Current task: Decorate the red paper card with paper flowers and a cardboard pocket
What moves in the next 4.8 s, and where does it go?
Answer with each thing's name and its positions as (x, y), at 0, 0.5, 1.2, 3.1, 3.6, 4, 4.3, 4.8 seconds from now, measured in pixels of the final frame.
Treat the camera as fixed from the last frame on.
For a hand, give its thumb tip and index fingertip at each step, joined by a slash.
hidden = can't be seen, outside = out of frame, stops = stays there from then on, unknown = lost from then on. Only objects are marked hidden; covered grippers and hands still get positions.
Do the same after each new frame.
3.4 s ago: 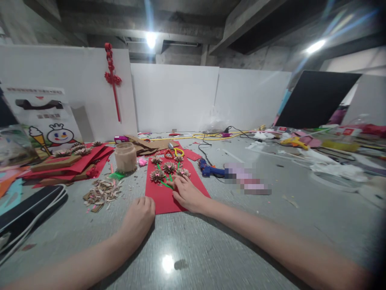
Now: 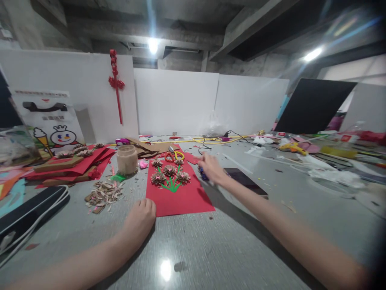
blue hot glue gun: (203, 173) (211, 174) (211, 174) (205, 170) (201, 165) (199, 162) (197, 164) (202, 164)
left hand: (147, 212)/(150, 212) (148, 212)/(151, 211) (148, 211)/(151, 211) (160, 207)/(166, 204) stops
right hand: (201, 162)/(197, 164) (178, 194)/(170, 188) (179, 195)/(171, 190) (204, 166)/(202, 164) unknown

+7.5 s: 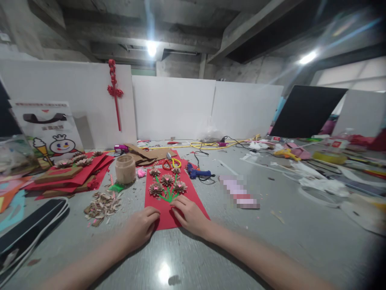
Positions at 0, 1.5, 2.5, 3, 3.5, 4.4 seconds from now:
red and yellow scissors: (171, 162) (171, 162) (172, 146) (184, 139) (186, 142) (185, 139)
large cardboard sheet: (153, 154) (153, 154) (153, 154) (153, 154) (159, 153) (163, 128)
left hand: (153, 219)/(162, 220) (153, 220)/(163, 219) (155, 218)/(162, 218) (162, 159)/(165, 160) (163, 161)/(161, 158) (159, 139)/(161, 139)
right hand: (174, 209)/(169, 209) (193, 161)/(193, 161) (171, 151)/(174, 153) (181, 142)/(181, 147) (183, 145)/(187, 149) (183, 145)/(185, 150)

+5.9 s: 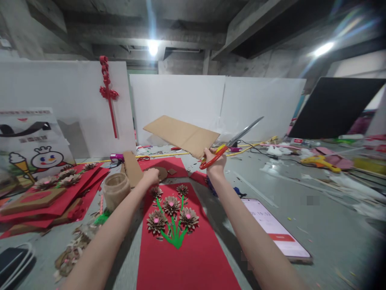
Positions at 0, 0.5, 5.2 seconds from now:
red and yellow scissors: (217, 149) (226, 147) (204, 208)
large cardboard sheet: (171, 136) (179, 135) outside
left hand: (158, 181)/(160, 178) (158, 164)/(155, 168) unknown

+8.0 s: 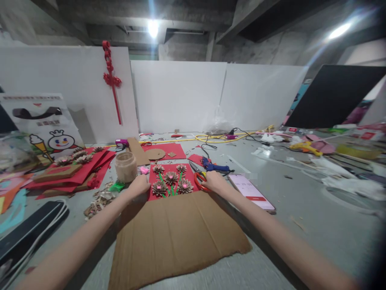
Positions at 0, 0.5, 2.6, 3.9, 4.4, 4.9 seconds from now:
red paper card with flowers: (173, 188) (173, 184) (170, 177) stops
red and yellow scissors: (198, 175) (202, 171) (192, 164) (180, 153) (177, 155) (176, 153)
left hand: (149, 185)/(147, 187) (152, 181)/(149, 182) (152, 174)/(148, 181) (178, 237)/(178, 220) (176, 228)/(176, 220) (178, 235)/(178, 219)
right hand: (205, 182)/(206, 181) (206, 176)/(208, 177) (197, 171)/(199, 171) (182, 155)/(185, 153) (180, 154)/(181, 152) (177, 153)/(180, 153)

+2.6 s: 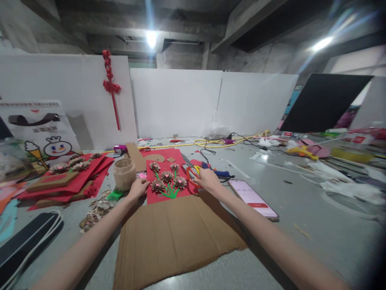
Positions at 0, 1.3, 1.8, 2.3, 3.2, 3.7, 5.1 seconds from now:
red and yellow scissors: (192, 170) (180, 159) (176, 161) (175, 158) (181, 168) stops
large cardboard sheet: (175, 238) (175, 238) (175, 238) (175, 238) (178, 256) (179, 243) (178, 241)
left hand: (151, 181)/(148, 188) (179, 250)/(179, 231) (178, 240)/(177, 230) (179, 248)/(179, 230) (140, 230)/(135, 215) (134, 220)/(127, 203) (141, 227)/(138, 210)
right hand: (197, 177)/(199, 177) (181, 161)/(184, 159) (179, 160)/(181, 158) (177, 158)/(180, 159) (210, 209)/(208, 198) (219, 204)/(214, 194) (214, 206)/(210, 200)

